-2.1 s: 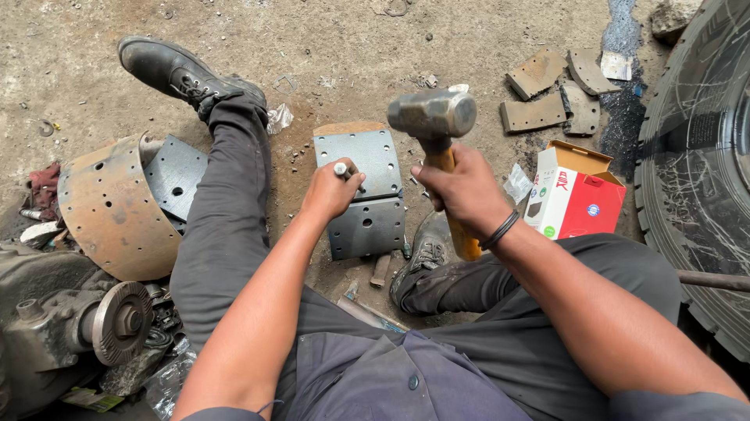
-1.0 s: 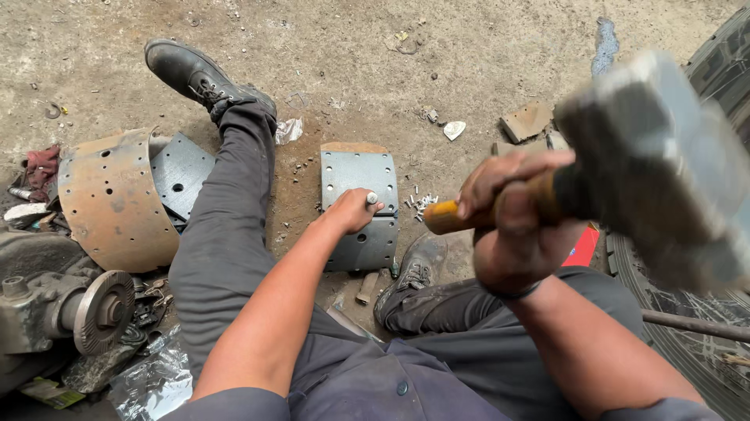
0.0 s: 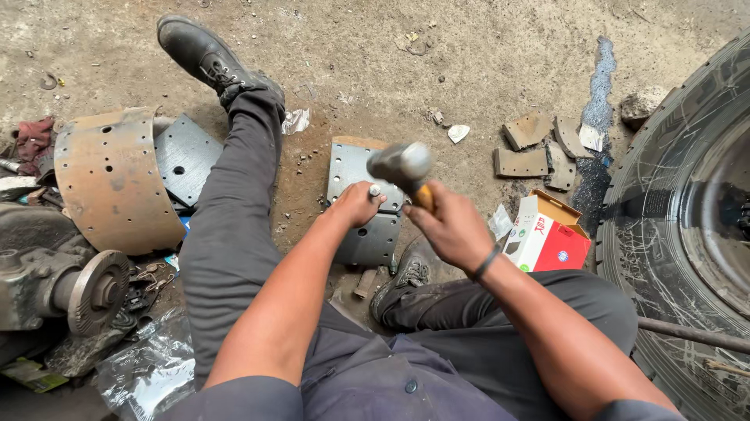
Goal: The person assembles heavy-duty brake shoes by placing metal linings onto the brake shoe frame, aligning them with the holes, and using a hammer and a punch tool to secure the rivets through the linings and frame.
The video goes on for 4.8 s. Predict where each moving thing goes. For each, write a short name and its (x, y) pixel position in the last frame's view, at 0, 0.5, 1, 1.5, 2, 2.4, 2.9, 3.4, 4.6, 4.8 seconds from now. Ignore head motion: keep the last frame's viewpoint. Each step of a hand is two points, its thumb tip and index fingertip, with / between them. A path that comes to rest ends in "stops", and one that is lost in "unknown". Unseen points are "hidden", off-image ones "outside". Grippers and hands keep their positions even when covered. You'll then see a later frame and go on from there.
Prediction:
sledge hammer with yellow wooden handle: (408, 178) (413, 185) (376, 147) (420, 159) (454, 208) (472, 224) (464, 223) (464, 222) (458, 220) (457, 220)
steel rivet punch: (374, 194) (376, 199) (371, 199) (363, 196) (358, 185) (339, 229) (342, 225) (340, 220) (320, 206) (321, 207)
left hand: (383, 198)/(378, 198) (383, 200)/(376, 199) (383, 204)/(372, 206) (380, 197)/(377, 198) (367, 185)/(366, 190) (357, 222)/(365, 207) (363, 225)/(365, 203) (364, 221)/(360, 208) (359, 208)/(346, 174) (357, 207)/(345, 173)
right hand: (410, 206)/(424, 199) (413, 212)/(430, 197) (386, 184)/(405, 171) (417, 181)/(425, 186) (445, 203)/(445, 209) (475, 223)/(471, 224) (477, 226)/(482, 223) stops

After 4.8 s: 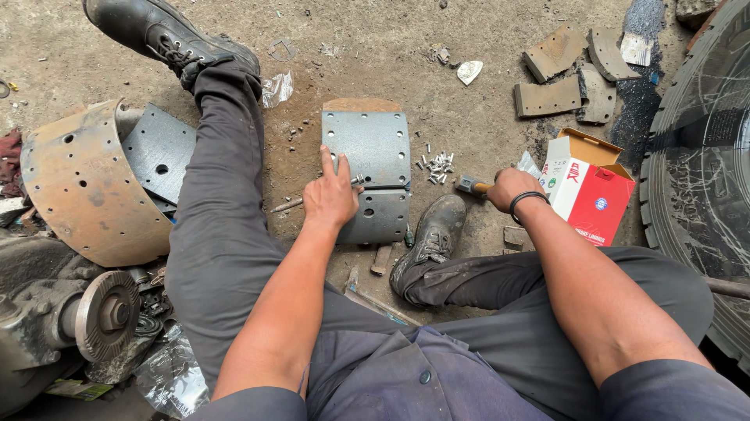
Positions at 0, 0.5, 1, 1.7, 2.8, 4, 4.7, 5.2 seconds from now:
sledge hammer with yellow wooden handle: (475, 187) (477, 189) (485, 198) (489, 199) (471, 350) (456, 329) (501, 198) (481, 183)
steel rivet punch: (318, 194) (321, 188) (391, 213) (378, 212) (380, 210) (385, 216) (349, 181) (309, 165)
left hand: (359, 188)/(339, 152) (354, 175)/(341, 164) (413, 253)/(417, 256) (399, 258)/(393, 261) (394, 247)/(388, 250) (398, 240)/(397, 242) (348, 188)/(355, 187) (332, 170)/(314, 173)
right hand: (494, 190)/(501, 186) (495, 191)/(504, 190) (493, 195)/(502, 192) (494, 199)/(502, 200) (460, 301)/(458, 287) (454, 286)/(453, 275) (511, 201)/(512, 199) (497, 197)/(499, 191)

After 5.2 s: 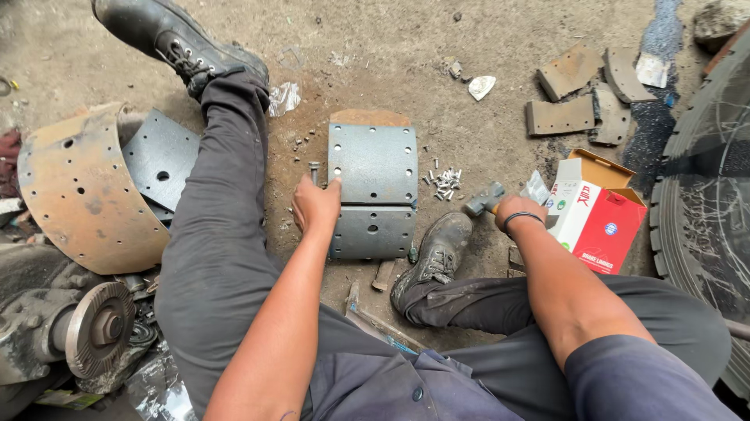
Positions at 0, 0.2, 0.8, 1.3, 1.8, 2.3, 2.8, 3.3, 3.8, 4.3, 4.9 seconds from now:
steel rivet punch: (314, 175) (323, 179) (325, 182) (324, 183) (328, 176) (331, 173) stops
left hand: (337, 182)/(319, 184) (342, 182)/(324, 187) (342, 185)/(326, 190) (341, 186)/(326, 191) (345, 180)/(330, 185) (347, 178)/(334, 185) (350, 179)/(335, 183) (349, 179)/(336, 184) (353, 179)/(336, 185) (351, 177)/(336, 181) (351, 184)/(333, 184)
right hand: (503, 213)/(505, 206) (435, 204)/(429, 196) (422, 205)/(421, 205) (418, 215)/(419, 211) (440, 167)/(444, 167) (394, 194)/(397, 187) (378, 193)/(386, 190) (374, 191)/(386, 187) (375, 190)/(391, 186) (383, 213)/(377, 195) (417, 188)/(417, 183)

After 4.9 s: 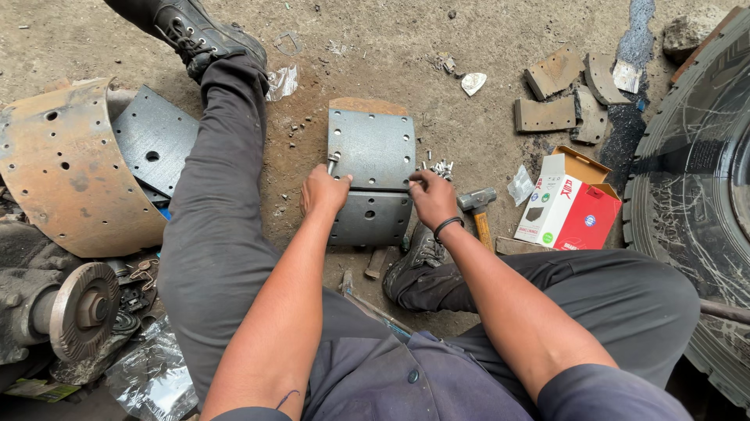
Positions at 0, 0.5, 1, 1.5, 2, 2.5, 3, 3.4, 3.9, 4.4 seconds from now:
steel rivet punch: (332, 165) (327, 171) (350, 199) (321, 186) (326, 191) (319, 217) (315, 220) (319, 217) (318, 228) (311, 228)
left hand: (349, 178)/(331, 177) (336, 175)/(332, 183) (357, 186)/(352, 188) (347, 180)/(331, 190) (345, 191)/(336, 191) (358, 200)/(342, 195) (359, 211)/(342, 207) (360, 207)/(345, 199) (342, 212)/(336, 202) (337, 210)/(332, 202)
right hand: (413, 184)/(413, 180) (414, 203)/(421, 203) (417, 199)/(424, 197) (419, 165)/(419, 168) (432, 162)/(428, 165) (429, 186)/(430, 180) (416, 169)/(421, 167) (420, 162)/(423, 164) (378, 206)/(377, 204) (382, 209)/(386, 207)

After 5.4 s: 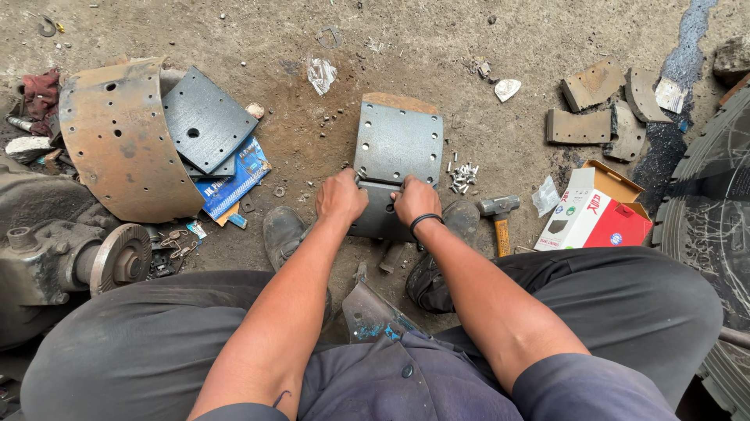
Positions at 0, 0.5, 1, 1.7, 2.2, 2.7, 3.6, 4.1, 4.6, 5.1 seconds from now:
steel rivet punch: (333, 203) (333, 203) (339, 194) (324, 213) (328, 210) (341, 197) (406, 156) (382, 254) (418, 258) (437, 239)
left hand: (358, 191)/(354, 183) (357, 188)/(353, 179) (358, 192)/(352, 181) (354, 206)/(352, 195) (359, 202)/(353, 193) (363, 205)/(355, 191) (422, 155)/(414, 163) (396, 244)/(393, 249) (366, 204)/(358, 213) (367, 154)/(367, 165)
right hand: (394, 193)/(406, 192) (397, 218)/(398, 202) (404, 227)/(396, 191) (396, 261)/(380, 238) (397, 263)/(380, 237) (397, 260)/(380, 239) (393, 192)/(392, 202) (388, 251)/(388, 251) (403, 243)/(399, 249) (429, 200)/(425, 202)

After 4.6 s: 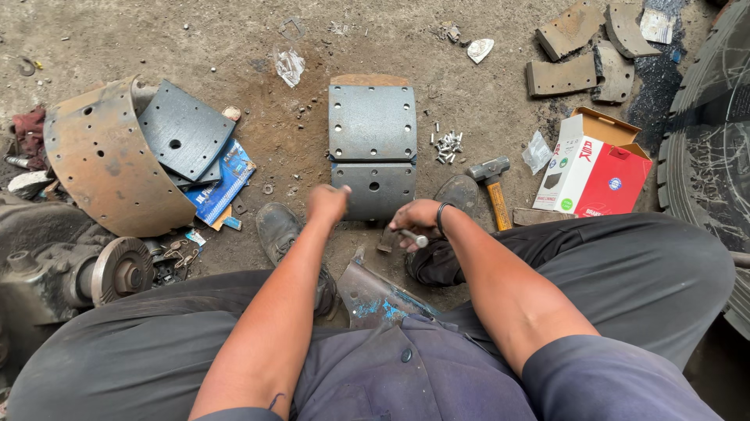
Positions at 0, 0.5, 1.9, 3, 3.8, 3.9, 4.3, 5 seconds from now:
steel rivet punch: (411, 236) (428, 214) (377, 78) (379, 232) (370, 218) (377, 224) (400, 210) (421, 106)
brake shoe with grey linings: (373, 152) (373, 160) (298, 138) (310, 129) (303, 135) (302, 142) (310, 135) (322, 130)
left hand: (350, 189)/(345, 200) (342, 140)/(347, 151) (263, 148)/(268, 156) (274, 127)/(291, 134) (259, 153)/(277, 144) (268, 164)/(284, 154) (288, 160)/(265, 183) (430, 112)/(425, 110)
right hand: (394, 223)/(392, 229) (413, 176)/(412, 180) (373, 100)/(367, 89) (365, 180)/(371, 189) (360, 162)/(367, 176) (364, 171)/(368, 184) (384, 173)/(386, 169) (430, 135)/(429, 141)

